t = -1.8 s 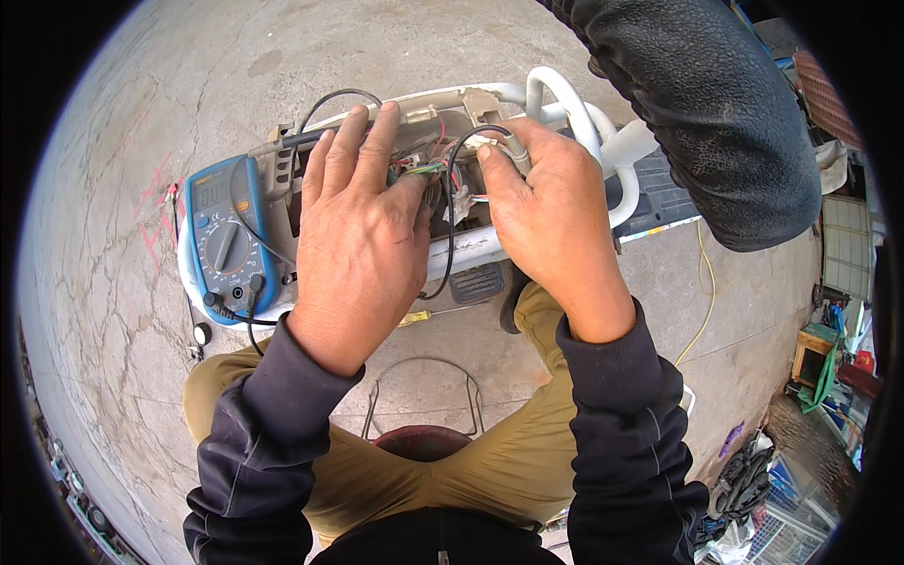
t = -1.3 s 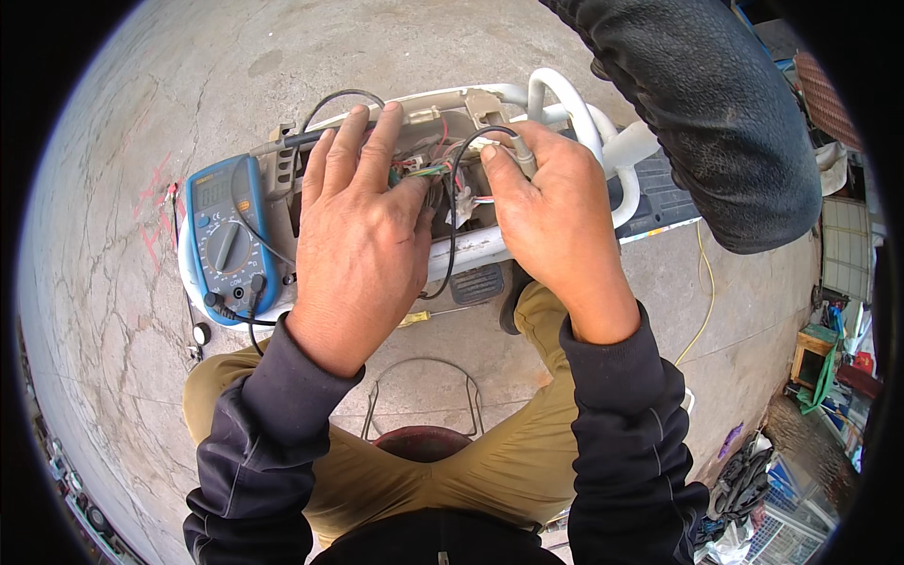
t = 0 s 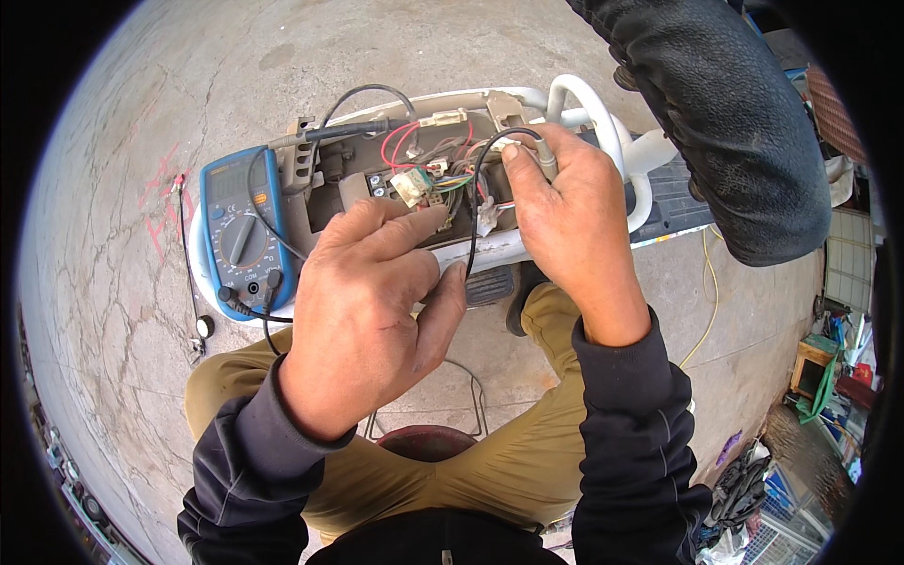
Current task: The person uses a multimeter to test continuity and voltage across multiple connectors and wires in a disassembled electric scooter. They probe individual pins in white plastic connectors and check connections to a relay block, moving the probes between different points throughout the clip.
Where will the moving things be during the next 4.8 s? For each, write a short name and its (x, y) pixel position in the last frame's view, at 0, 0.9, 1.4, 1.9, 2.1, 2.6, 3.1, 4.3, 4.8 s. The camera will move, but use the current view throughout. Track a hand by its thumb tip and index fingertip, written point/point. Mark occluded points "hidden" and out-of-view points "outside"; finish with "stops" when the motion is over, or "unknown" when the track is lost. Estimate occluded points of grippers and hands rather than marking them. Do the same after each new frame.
grey multimeter probe: (547, 160) (547, 160) (573, 175) (587, 193) (585, 197) (573, 239) (580, 266) (608, 251) (639, 285)
white multi-pin connector with wires: (487, 216) (487, 216) (487, 216) (480, 222) (478, 224) (452, 245) (463, 266) (461, 214) (461, 196)
left hand: (441, 273)/(418, 287) (441, 299)/(425, 296) (444, 270)/(440, 246) (451, 242)/(454, 182) (466, 246)/(470, 160) (436, 268)/(452, 225) (449, 302)/(463, 255) (462, 249)/(467, 195) (462, 225)/(454, 186)
right hand: (511, 149)/(511, 141) (510, 149)/(513, 140) (520, 173)/(498, 167) (537, 185)/(517, 168) (533, 189)/(507, 168) (524, 235)/(516, 198) (534, 269)/(519, 244) (569, 221)/(550, 183) (702, 288)/(620, 237)

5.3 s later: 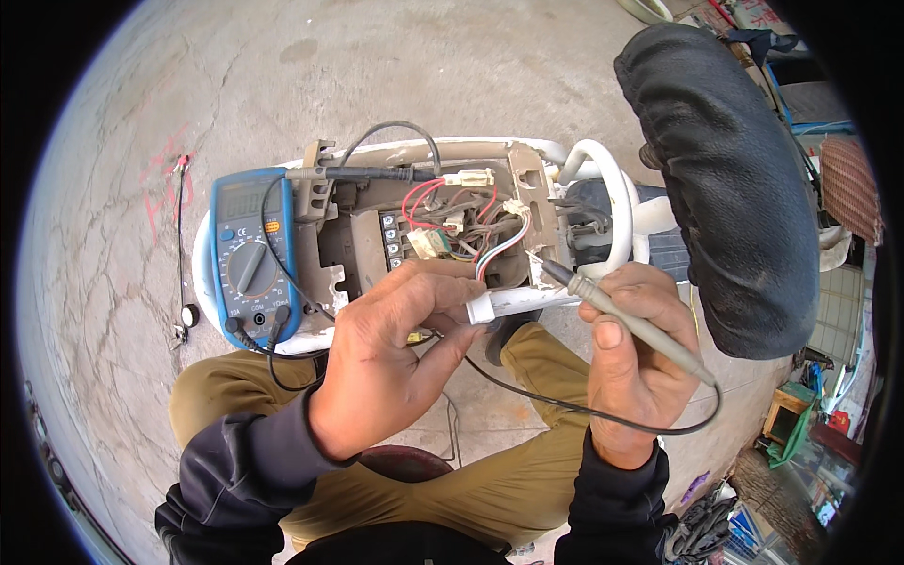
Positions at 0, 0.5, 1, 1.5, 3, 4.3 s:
grey multimeter probe: (629, 323) (589, 381) (573, 383) (567, 372) (615, 362) (597, 409)
white multi-pin connector with wires: (480, 308) (467, 291) (473, 290) (485, 294) (530, 289) (487, 298)
left hand: (469, 330)/(474, 293) (466, 321)/(466, 273) (468, 320)/(469, 271) (477, 318)/(482, 272) (511, 324)/(517, 274) (470, 315)/(488, 270)
right hand: (586, 328)/(607, 299) (528, 375)/(573, 351) (507, 368)/(550, 347) (520, 356)/(552, 339) (587, 354)/(609, 327) (514, 379)/(557, 355)

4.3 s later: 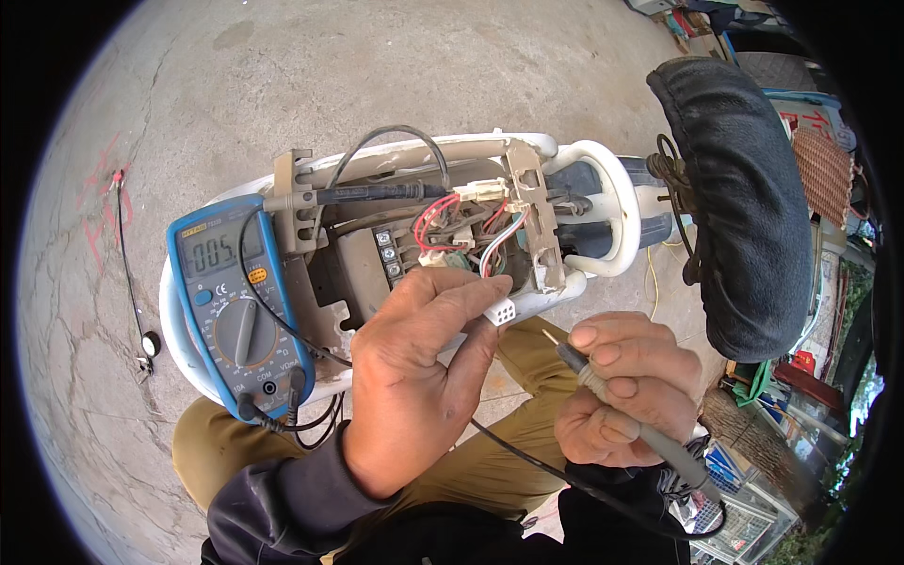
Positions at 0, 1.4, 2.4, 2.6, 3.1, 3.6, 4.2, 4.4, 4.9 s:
grey multimeter probe: (633, 421) (607, 381) (601, 406) (599, 406) (605, 383) (607, 376) (626, 356) (631, 353) (618, 355)
white multi-pin connector with wires: (500, 311) (520, 308) (502, 307) (502, 306) (522, 302) (526, 297) (542, 288) stops
left hand: (482, 328)/(500, 284) (500, 330)/(515, 281) (477, 325)/(499, 283) (478, 327)/(503, 283) (503, 324)/(519, 275) (506, 322)/(521, 271) (525, 314)/(534, 264) stops
right hand: (551, 398)/(598, 380) (565, 381)/(580, 338) (510, 373)/(551, 354) (513, 369)/(553, 352) (546, 363)/(573, 337) (553, 359)/(577, 336) (599, 345)/(609, 319) (597, 341)/(619, 317) (586, 348)/(604, 319)

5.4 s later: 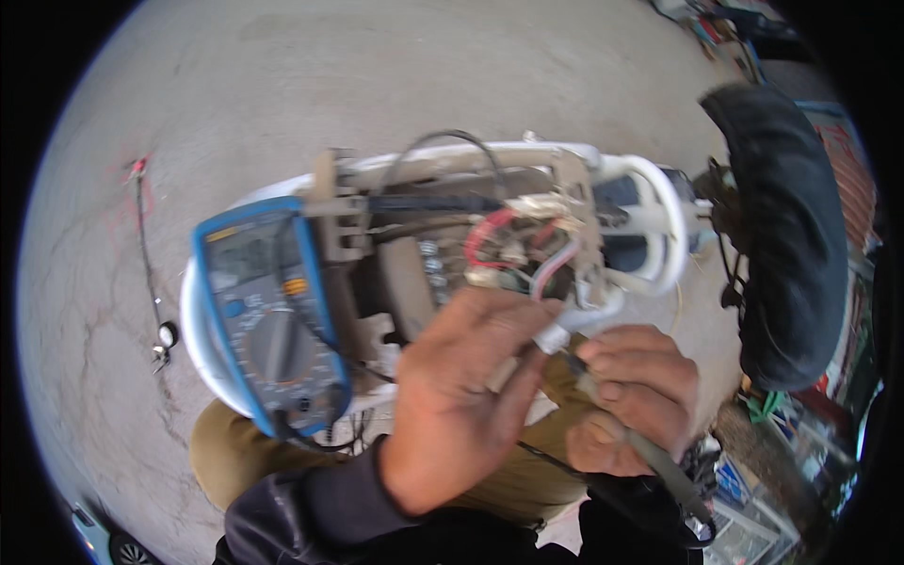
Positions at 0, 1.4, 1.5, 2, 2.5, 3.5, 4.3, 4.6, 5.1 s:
grey multimeter probe: (636, 442) (471, 135) (450, 114) (441, 173) (642, 309) (512, 455) (509, 436) (512, 433) (524, 435)
white multi-pin connector with wires: (551, 338) (499, 233) (499, 234) (487, 326) (509, 345) (520, 391) (511, 379) (510, 371) (509, 363)
left hand: (521, 359)/(549, 313) (479, 232)/(487, 227) (471, 223)/(490, 230) (466, 330)/(481, 318) (505, 370)/(497, 332) (515, 396)/(486, 336) (489, 382)/(475, 339) (493, 374)/(482, 334) (521, 348)/(482, 326)
right hand: (556, 411)/(597, 392) (488, 120)/(483, 115) (468, 112)/(459, 102) (464, 202)/(453, 172) (570, 386)/(575, 346) (489, 441)/(496, 450) (487, 428)/(490, 434) (496, 429)/(492, 420) (497, 431)/(506, 422)

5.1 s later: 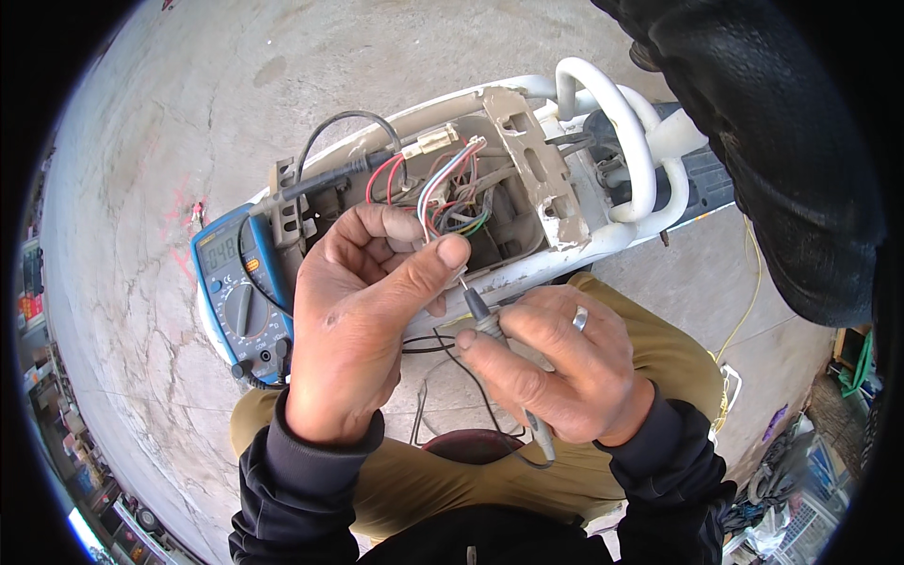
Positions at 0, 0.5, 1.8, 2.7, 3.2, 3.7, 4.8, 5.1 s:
grey multimeter probe: (506, 364) (511, 376) (423, 395) (434, 384) (435, 387) (440, 388) (518, 386) (504, 384)
white multi-pin connector with wires: (452, 266) (436, 257) (432, 244) (442, 255) (441, 263) (451, 259) (461, 254) (451, 239)
left hand: (453, 242)/(418, 231) (414, 223)/(409, 210) (434, 248)/(431, 200) (444, 272)/(433, 215) (442, 269)/(427, 247) (449, 278)/(435, 233) (435, 223)/(447, 215) (462, 242)/(440, 217)
right hand: (484, 365)/(463, 338) (475, 335)/(483, 312) (428, 360)/(429, 332) (447, 350)/(428, 337) (447, 352)/(429, 339) (450, 362)/(449, 343) (479, 340)/(452, 313) (483, 339)/(449, 317)

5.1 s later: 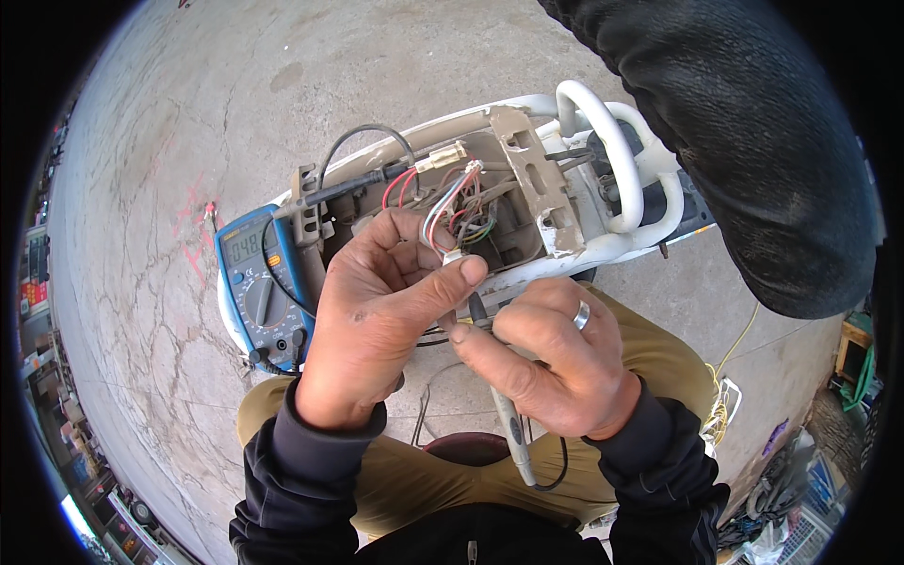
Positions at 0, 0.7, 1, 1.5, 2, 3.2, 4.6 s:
grey multimeter probe: (501, 393) (463, 395) (451, 392) (446, 392) (454, 391) (455, 392) (460, 397)
left hand: (467, 263)/(449, 239) (457, 277)/(446, 222) (453, 277)/(438, 219) (450, 279)/(429, 228) (443, 279)/(452, 232) (447, 278)/(456, 227) (451, 257)/(460, 244)
right hand: (484, 351)/(453, 331) (460, 351)/(449, 335) (450, 347)/(444, 335) (446, 352)/(451, 343) (449, 358)/(456, 352) (449, 353)/(452, 346) (446, 356)/(460, 352)

